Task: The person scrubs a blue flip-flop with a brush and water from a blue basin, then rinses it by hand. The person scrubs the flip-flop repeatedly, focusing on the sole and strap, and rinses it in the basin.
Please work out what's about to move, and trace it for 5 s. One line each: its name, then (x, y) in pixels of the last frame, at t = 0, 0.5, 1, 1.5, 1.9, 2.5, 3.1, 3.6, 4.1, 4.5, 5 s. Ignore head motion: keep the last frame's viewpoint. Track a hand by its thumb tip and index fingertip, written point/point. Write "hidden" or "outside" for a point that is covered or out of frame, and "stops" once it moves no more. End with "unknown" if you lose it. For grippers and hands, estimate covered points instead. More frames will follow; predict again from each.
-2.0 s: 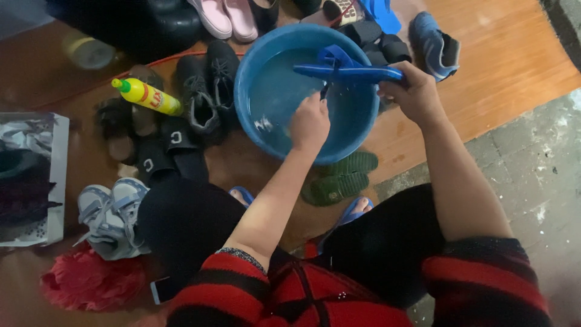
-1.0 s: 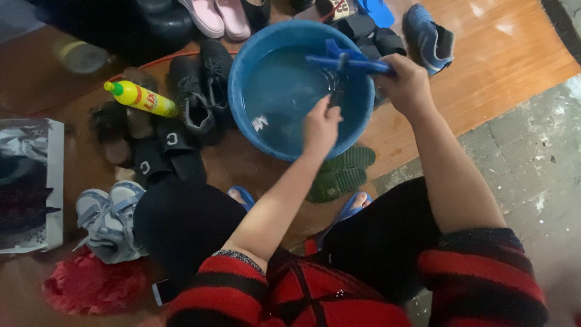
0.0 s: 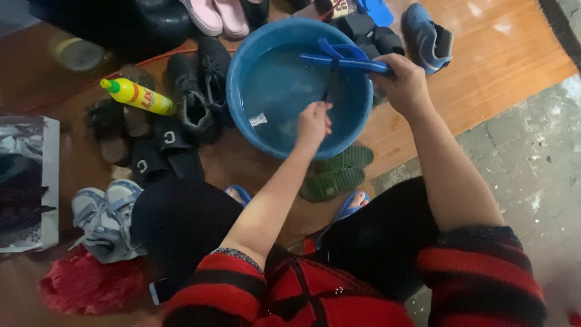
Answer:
black toothbrush: (328, 93) (306, 88) (292, 94) (286, 109) (295, 122) (343, 87) (311, 88) (305, 87) (301, 87) (303, 85) (286, 86)
left hand: (322, 103)/(332, 107) (304, 98)/(313, 106) (291, 101)/(301, 106) (282, 117)/(282, 125) (292, 125)/(291, 134) (334, 95)/(330, 108) (308, 91)/(308, 107) (301, 93)/(301, 105) (296, 95)/(298, 107) (301, 91)/(302, 101) (285, 92)/(289, 106)
right hand: (370, 73)/(372, 67) (374, 75)/(373, 69) (373, 79)/(372, 71) (377, 83)/(377, 72) (378, 82)/(378, 73) (368, 77)/(376, 74) (378, 71)/(380, 64) (378, 73)/(379, 68) (378, 72)/(380, 66) (374, 75)/(375, 68) (372, 73)/(374, 68)

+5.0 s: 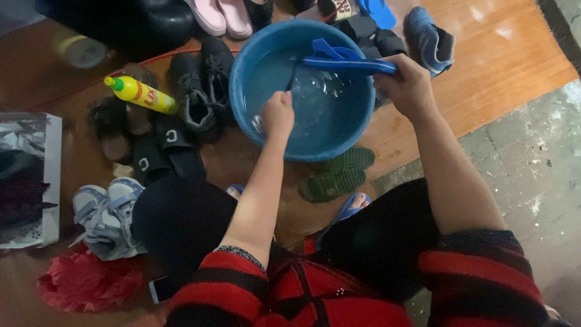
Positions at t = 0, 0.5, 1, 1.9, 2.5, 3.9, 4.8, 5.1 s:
blue flip-flop: (349, 63) (338, 71) (351, 66) (350, 58) (344, 65) (339, 68) (349, 60) (335, 76)
black toothbrush: (289, 86) (274, 90) (294, 139) (310, 85) (317, 86) (331, 89) (316, 77) (344, 88)
left hand: (287, 92)/(291, 106) (269, 96)/(276, 107) (283, 141)/(286, 149) (307, 91)/(302, 98) (310, 92)/(308, 108) (323, 95)/(322, 106) (310, 86)/(310, 93) (336, 98)/(338, 101)
right hand: (375, 74)/(377, 68) (374, 80)/(375, 69) (379, 89)/(385, 65) (367, 93)/(389, 42) (360, 102)/(385, 39) (359, 102)/(393, 32) (375, 78)/(386, 47) (377, 69)/(381, 69)

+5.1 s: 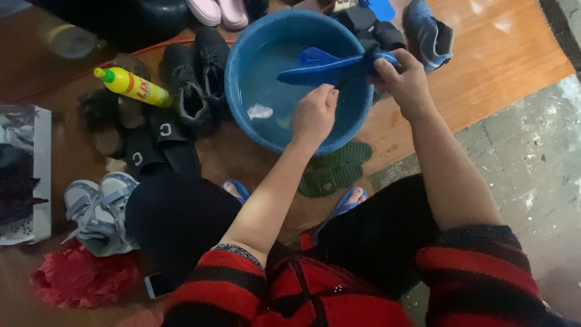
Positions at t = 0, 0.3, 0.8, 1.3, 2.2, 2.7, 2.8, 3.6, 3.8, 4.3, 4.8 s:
blue flip-flop: (334, 69) (349, 63) (356, 60) (359, 61) (353, 70) (352, 61) (346, 70) (348, 66) stops
black toothbrush: (343, 82) (323, 85) (307, 98) (303, 89) (283, 123) (289, 78) (301, 75) (320, 79) (305, 78) stops
left hand: (335, 91)/(336, 95) (317, 92)/(318, 100) (302, 103)/(301, 114) (297, 98)/(299, 108) (283, 136)/(284, 141) (282, 86)/(283, 86) (298, 83)/(301, 86) (314, 88)/(311, 98) (298, 86)/(298, 86) (299, 84)/(300, 82) (297, 85)/(298, 98)
right hand: (376, 62)/(381, 63) (383, 53)/(388, 64) (393, 48)/(403, 65) (387, 57)/(396, 62) (379, 65)/(390, 67) (376, 71)/(373, 59) (369, 73)/(369, 60) (364, 70)/(364, 64) (368, 71)/(369, 63) stops

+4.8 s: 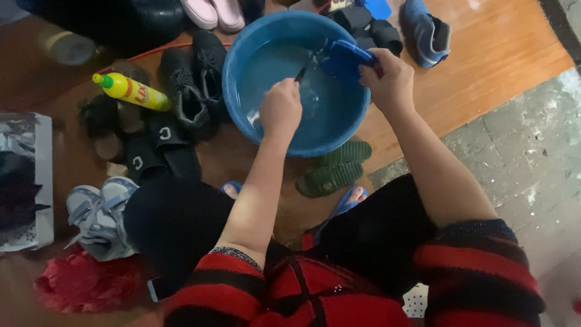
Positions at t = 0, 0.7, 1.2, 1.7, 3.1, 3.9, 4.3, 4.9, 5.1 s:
blue flip-flop: (345, 60) (344, 55) (344, 58) (348, 52) (315, 72) (306, 84) (287, 87) (273, 74) (270, 72)
black toothbrush: (300, 75) (296, 75) (297, 78) (291, 77) (345, 67) (330, 87) (334, 77) (307, 116) (322, 96)
left hand: (294, 83)/(296, 96) (290, 84)/(293, 89) (292, 87)/(295, 97) (286, 87)/(288, 92) (335, 93)/(335, 86) (301, 94)/(278, 62) (283, 74)/(275, 73) (267, 67)/(260, 58) (260, 62)/(256, 54)
right hand: (365, 67)/(365, 57) (367, 66)/(370, 53) (377, 63)/(376, 52) (386, 56)/(388, 46) (341, 76)/(344, 70) (320, 78)/(315, 70) (323, 69)/(318, 54) (315, 122)/(311, 121) (326, 99)/(317, 91)

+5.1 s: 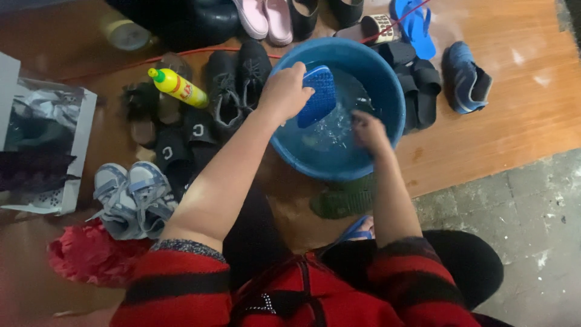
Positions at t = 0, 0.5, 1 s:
blue flip-flop: (316, 95) (324, 84) (327, 88)
black toothbrush: (356, 123) (349, 92) (353, 102)
left hand: (309, 85)/(306, 76) (318, 86)/(313, 78) (322, 89)/(320, 82)
right hand: (359, 126)/(351, 116) (359, 105)/(355, 85) (359, 115)/(356, 96)

